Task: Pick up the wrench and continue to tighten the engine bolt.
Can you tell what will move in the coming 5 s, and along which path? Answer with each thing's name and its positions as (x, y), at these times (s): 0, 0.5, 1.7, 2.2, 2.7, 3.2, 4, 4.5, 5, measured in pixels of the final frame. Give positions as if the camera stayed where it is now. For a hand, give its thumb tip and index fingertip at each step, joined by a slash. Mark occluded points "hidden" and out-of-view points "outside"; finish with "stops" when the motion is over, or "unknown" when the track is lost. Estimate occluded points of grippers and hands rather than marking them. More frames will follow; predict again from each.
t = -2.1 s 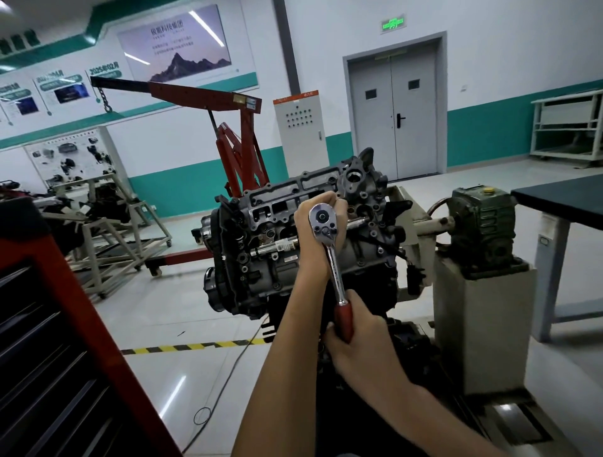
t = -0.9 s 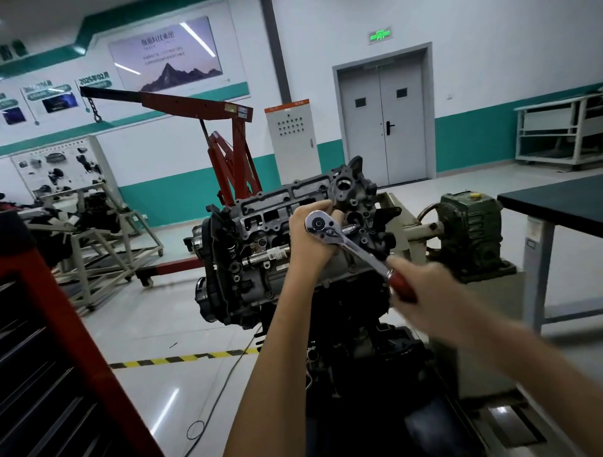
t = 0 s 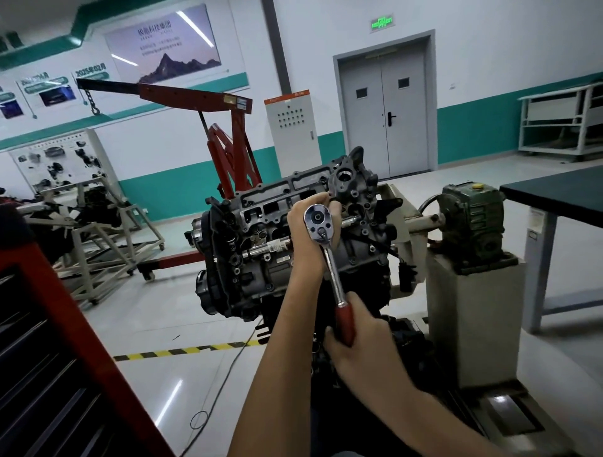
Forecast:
chrome ratchet wrench with red handle: (335, 281) (373, 245) (373, 240) (335, 281) (362, 266) (390, 223) (373, 245) (369, 240) (328, 282)
left hand: (335, 203)/(329, 218) (335, 204)/(329, 224) (332, 216)/(320, 227) (339, 205)/(328, 223) (340, 201)/(333, 224) (340, 212)/(331, 222) (342, 206)/(329, 216) (333, 209)/(318, 219) (333, 203)/(322, 219)
right hand: (323, 331)/(330, 326) (404, 274)/(397, 265) (406, 268)/(398, 267) (325, 332)/(331, 321) (372, 307)/(372, 293) (423, 239)/(417, 231) (399, 283)/(392, 265) (399, 275)/(387, 264) (318, 333)/(321, 322)

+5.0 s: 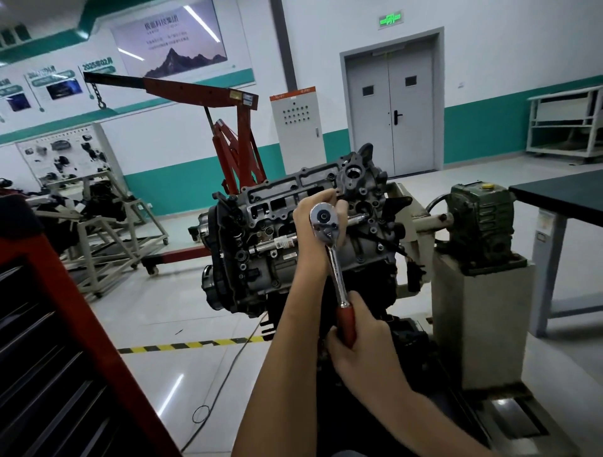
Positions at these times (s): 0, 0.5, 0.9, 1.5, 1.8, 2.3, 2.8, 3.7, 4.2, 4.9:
chrome ratchet wrench with red handle: (337, 280) (365, 263) (378, 241) (360, 270) (394, 236) (386, 239) (343, 275) (392, 235) (345, 274) (350, 274)
left hand: (343, 200)/(333, 215) (341, 204)/(339, 221) (340, 209)/(331, 214) (342, 211)/(333, 220) (350, 208)/(345, 220) (345, 208)/(336, 215) (346, 207)/(335, 218) (347, 211)/(340, 225) (343, 205)/(335, 215) (348, 207)/(346, 211)
right hand: (327, 330)/(331, 320) (377, 309)/(377, 292) (410, 278)/(398, 269) (370, 320)/(368, 310) (426, 267)/(416, 253) (416, 276)/(408, 265) (335, 330)/(345, 326) (421, 266)/(418, 253) (338, 326)/(348, 321) (325, 331)/(345, 326)

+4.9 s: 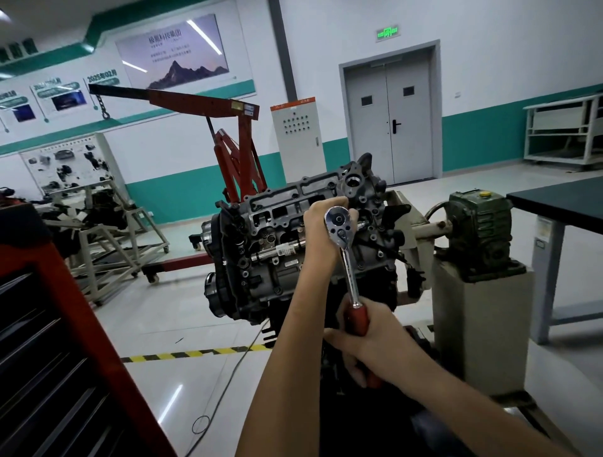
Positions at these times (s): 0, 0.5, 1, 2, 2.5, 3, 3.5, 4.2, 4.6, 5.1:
chrome ratchet wrench with red handle: (351, 280) (368, 264) (392, 223) (356, 278) (388, 232) (366, 262) (336, 287) (344, 283) (402, 226) (377, 266)
left hand: (349, 215)/(346, 219) (344, 210)/(339, 224) (347, 215)/(342, 226) (350, 209)/(342, 223) (347, 215)/(343, 218) (338, 220)/(332, 235) (344, 217)/(334, 226) (345, 213)/(337, 225) (357, 217)/(351, 227) (351, 216)/(348, 223)
right hand: (327, 336)/(347, 331) (375, 299)/(382, 294) (422, 244)/(418, 236) (353, 322)/(360, 321) (420, 248)/(412, 242) (385, 298)/(385, 294) (318, 334)/(325, 333) (329, 329)/(340, 327) (432, 243)/(425, 230) (392, 313)/(392, 305)

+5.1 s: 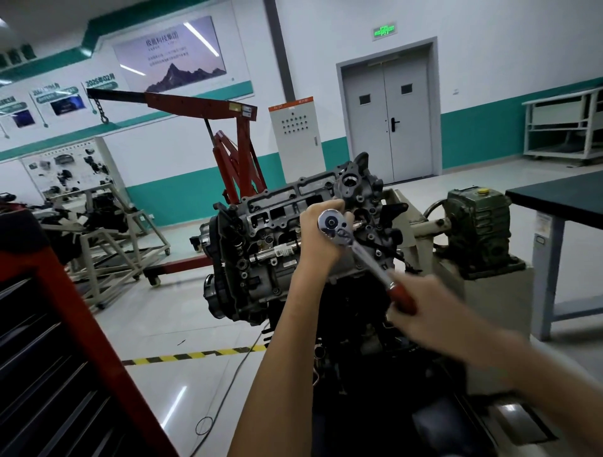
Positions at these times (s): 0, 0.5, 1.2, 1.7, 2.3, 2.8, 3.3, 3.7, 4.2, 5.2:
chrome ratchet wrench with red handle: (373, 266) (351, 276) (346, 278) (385, 241) (395, 221) (355, 269) (341, 280) (394, 225) (363, 270) (387, 241)
left hand: (346, 216)/(344, 223) (349, 210)/(347, 215) (347, 213)/(340, 221) (346, 210)/(336, 222) (349, 212)/(346, 223) (336, 216)/(332, 222) (346, 211)/(333, 219) (350, 214)/(341, 227) stops
right hand: (388, 312)/(387, 304) (332, 327)/(342, 324) (326, 333)/(333, 327) (415, 269)/(407, 258) (429, 239)/(422, 227) (371, 313)/(370, 307) (325, 327)/(334, 325) (425, 245)/(417, 232) (372, 319)/(371, 305) (417, 271)/(409, 256)

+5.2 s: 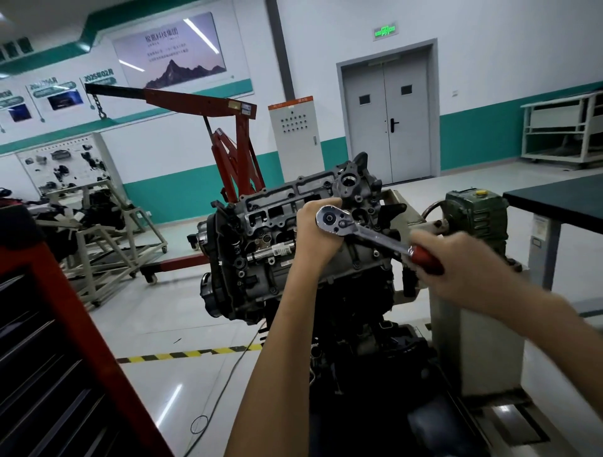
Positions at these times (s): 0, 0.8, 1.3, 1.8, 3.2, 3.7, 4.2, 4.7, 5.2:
chrome ratchet wrench with red handle: (385, 241) (368, 268) (393, 225) (360, 268) (356, 263) (340, 279) (378, 246) (375, 242) (345, 281)
left hand: (344, 217)/(335, 227) (346, 215)/(337, 226) (351, 221)/(347, 229) (340, 212)/(342, 222) (335, 210)/(339, 213) (340, 211)/(334, 221) (345, 194)/(328, 231) (345, 199)/(326, 235) (345, 192)/(338, 228)
right hand: (415, 272)/(407, 256) (369, 298)/(380, 301) (416, 238)/(414, 236) (362, 307)/(368, 307) (365, 306)/(362, 301) (324, 328)/(332, 327) (398, 270)/(396, 268) (398, 268)/(391, 268) (332, 324)/(336, 326)

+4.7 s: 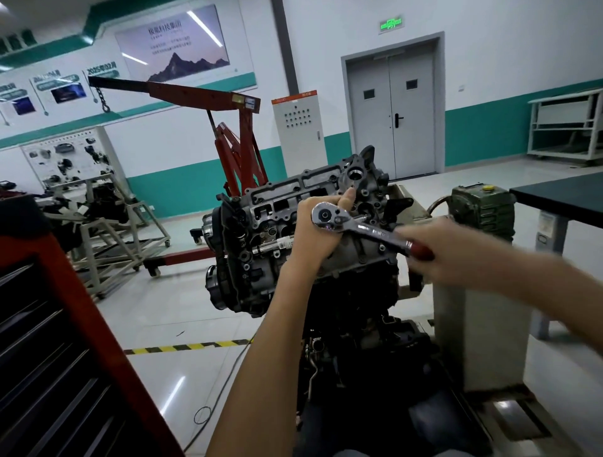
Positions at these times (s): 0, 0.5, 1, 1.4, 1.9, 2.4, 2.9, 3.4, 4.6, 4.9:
chrome ratchet wrench with red handle: (383, 236) (353, 275) (367, 263) (383, 242) (349, 276) (369, 261) (396, 219) (362, 260) (349, 273) (380, 241)
left hand: (353, 192)/(335, 228) (353, 184)/(346, 221) (342, 192)/(337, 231) (355, 195)/(337, 233) (350, 185)/(346, 219) (352, 187)/(341, 222) (362, 193)/(343, 226) (347, 190)/(339, 225) (356, 191)/(346, 223) (357, 199)/(337, 229)
right hand: (406, 262)/(399, 262) (339, 317)/(344, 318) (376, 298)/(378, 298) (405, 272)/(401, 274) (334, 318)/(339, 318) (375, 298)/(384, 299) (425, 232)/(420, 228) (373, 301)/(370, 295) (333, 319)/(336, 316) (403, 273)/(398, 273)

